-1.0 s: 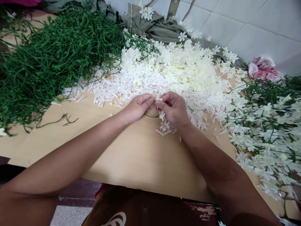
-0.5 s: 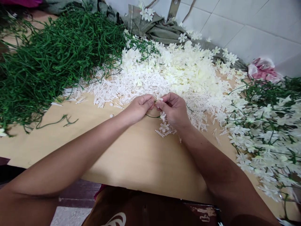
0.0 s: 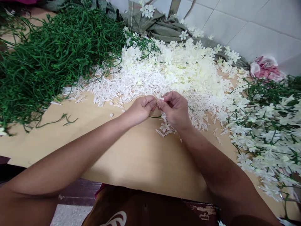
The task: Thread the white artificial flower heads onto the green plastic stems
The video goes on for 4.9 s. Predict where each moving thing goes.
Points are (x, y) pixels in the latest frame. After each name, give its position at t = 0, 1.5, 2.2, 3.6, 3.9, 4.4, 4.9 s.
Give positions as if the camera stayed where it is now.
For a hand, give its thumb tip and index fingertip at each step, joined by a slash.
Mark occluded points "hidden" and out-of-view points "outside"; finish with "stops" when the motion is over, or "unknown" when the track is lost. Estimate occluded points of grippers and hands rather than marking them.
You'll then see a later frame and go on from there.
thin green plastic stem: hidden hidden hidden hidden (185, 105) (185, 104) (243, 100)
left hand: (157, 102)/(152, 110) (164, 95)/(155, 107) (164, 102)/(151, 112) (162, 104)/(162, 112) (162, 105)/(162, 112) stops
right hand: (153, 101)/(164, 103) (161, 100)/(161, 98) (160, 107)/(160, 105) (287, 108)/(285, 103) (187, 107)/(186, 107) (187, 108)/(188, 108) (242, 104)/(249, 103)

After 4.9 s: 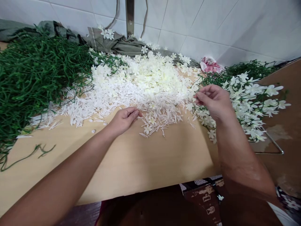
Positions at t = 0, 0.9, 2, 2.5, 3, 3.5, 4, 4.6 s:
forked green plastic stem: hidden hidden hidden (82, 85) (111, 88) (140, 118) (128, 125) (129, 109)
left hand: (141, 111)/(141, 117) (140, 111)/(140, 117) (143, 120)/(145, 116) (140, 116)/(145, 114) (128, 103)/(132, 103) (137, 107)/(140, 116) (139, 110)/(139, 119) (136, 107)/(133, 109)
right hand: (196, 95)/(200, 93) (138, 133)/(145, 113) (99, 113)/(97, 109) (86, 96)/(87, 92) (113, 83)/(113, 88) (145, 114)/(142, 118) (137, 97)/(136, 97) (136, 99)/(142, 97)

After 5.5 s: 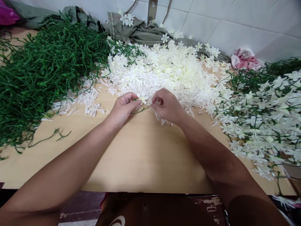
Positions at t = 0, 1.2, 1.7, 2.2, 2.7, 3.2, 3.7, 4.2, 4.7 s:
forked green plastic stem: (138, 109) (140, 111) (140, 112) (141, 114) (142, 116) (142, 118) (142, 119) (143, 118) (144, 117)
white artificial flower head: (143, 100) (146, 105) (145, 103) (147, 104) (148, 104) (148, 105) (148, 108) (149, 112) (148, 113)
left hand: (143, 102)/(137, 102) (147, 107)/(142, 107) (147, 107)/(143, 108) (147, 108)/(147, 109) (148, 103)/(143, 111) (151, 106)/(143, 114) (150, 108)/(143, 116) (148, 109)/(141, 116) (146, 113)/(143, 119)
right hand: (153, 103)/(153, 103) (151, 103)/(151, 105) (150, 105)/(149, 108) (147, 106)/(152, 105) (147, 105)/(151, 101) (148, 107)/(155, 106) (145, 112)/(153, 107) (145, 115)/(151, 111) (144, 117)/(151, 113)

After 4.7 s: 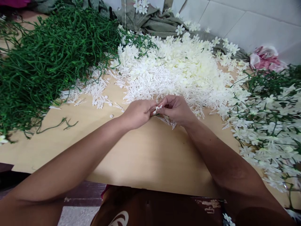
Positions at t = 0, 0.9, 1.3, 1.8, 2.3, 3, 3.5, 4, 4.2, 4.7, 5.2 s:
forked green plastic stem: (152, 113) (153, 109) (152, 110) (152, 104) (152, 110) (151, 113) (150, 115) (152, 116) (151, 118) (154, 119) (152, 116)
white artificial flower head: (157, 109) (161, 101) (160, 100) (159, 100) (160, 99) (160, 100) (159, 100) (159, 99) (159, 99) (162, 98) (162, 100)
left hand: (155, 109)/(150, 115) (157, 99)/(156, 108) (159, 99)/(154, 107) (158, 105)/(153, 105) (157, 99)/(150, 108) (157, 102)/(148, 110) (157, 104)/(149, 110) (159, 102)/(149, 111) (160, 104)/(153, 113) (165, 104)/(155, 114) (165, 100)/(150, 109)
right hand: (153, 113)/(161, 109) (162, 103)/(164, 101) (161, 101)/(165, 103) (153, 108)/(161, 103) (160, 101)/(165, 102) (158, 100)/(165, 103) (153, 107)/(166, 106) (157, 103)/(163, 107) (155, 106)/(163, 108) (160, 101)/(166, 104) (161, 101)/(163, 102)

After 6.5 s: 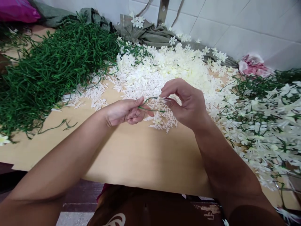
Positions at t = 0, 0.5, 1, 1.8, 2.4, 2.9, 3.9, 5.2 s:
forked green plastic stem: (146, 105) (129, 87) (110, 70) (148, 101) (132, 78) (145, 104) (147, 107) (147, 106)
white artificial flower head: (161, 99) (139, 98) (116, 85) (127, 86) (135, 87) (152, 113) (153, 111) (154, 110)
left hand: (148, 96)/(151, 115) (127, 81)/(132, 81) (107, 68)/(106, 66) (154, 116)/(154, 115) (138, 84)/(133, 86) (149, 100)/(140, 99) (155, 99)/(148, 103) (153, 100)/(146, 102)
right hand: (161, 98)/(163, 100) (150, 117)/(147, 115) (163, 97)/(161, 99) (171, 93)/(171, 92) (163, 92)/(166, 94) (157, 99)/(156, 102) stops

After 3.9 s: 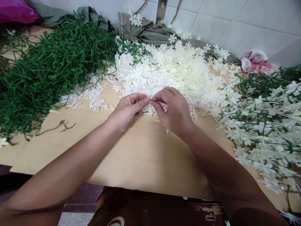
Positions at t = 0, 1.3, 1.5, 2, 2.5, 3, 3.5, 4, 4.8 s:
forked green plastic stem: (145, 108) (146, 107) (146, 109) (146, 110) (144, 107) (146, 98) (144, 103) (140, 117) (137, 122)
white artificial flower head: (151, 111) (153, 110) (153, 111) (153, 112) (151, 111) (150, 110) (153, 110) (150, 127) (148, 130)
white artificial flower head: (151, 99) (147, 100) (147, 100) (148, 103) (148, 99) (160, 95) (157, 97) (154, 100) (151, 103)
left hand: (154, 99)/(147, 103) (151, 100)/(144, 103) (152, 102)/(144, 104) (151, 104)/(146, 102) (152, 101)/(144, 102) (151, 95)/(150, 96) (149, 96)/(145, 102) (151, 101)/(149, 110) (153, 101)/(145, 113)
right hand: (154, 101)/(154, 106) (154, 99)/(153, 103) (154, 101)/(154, 104) (153, 102)/(154, 106) (145, 110)/(149, 99) (153, 99)/(161, 98) (156, 98)/(160, 98) (152, 99)/(159, 101) (146, 109)/(155, 107)

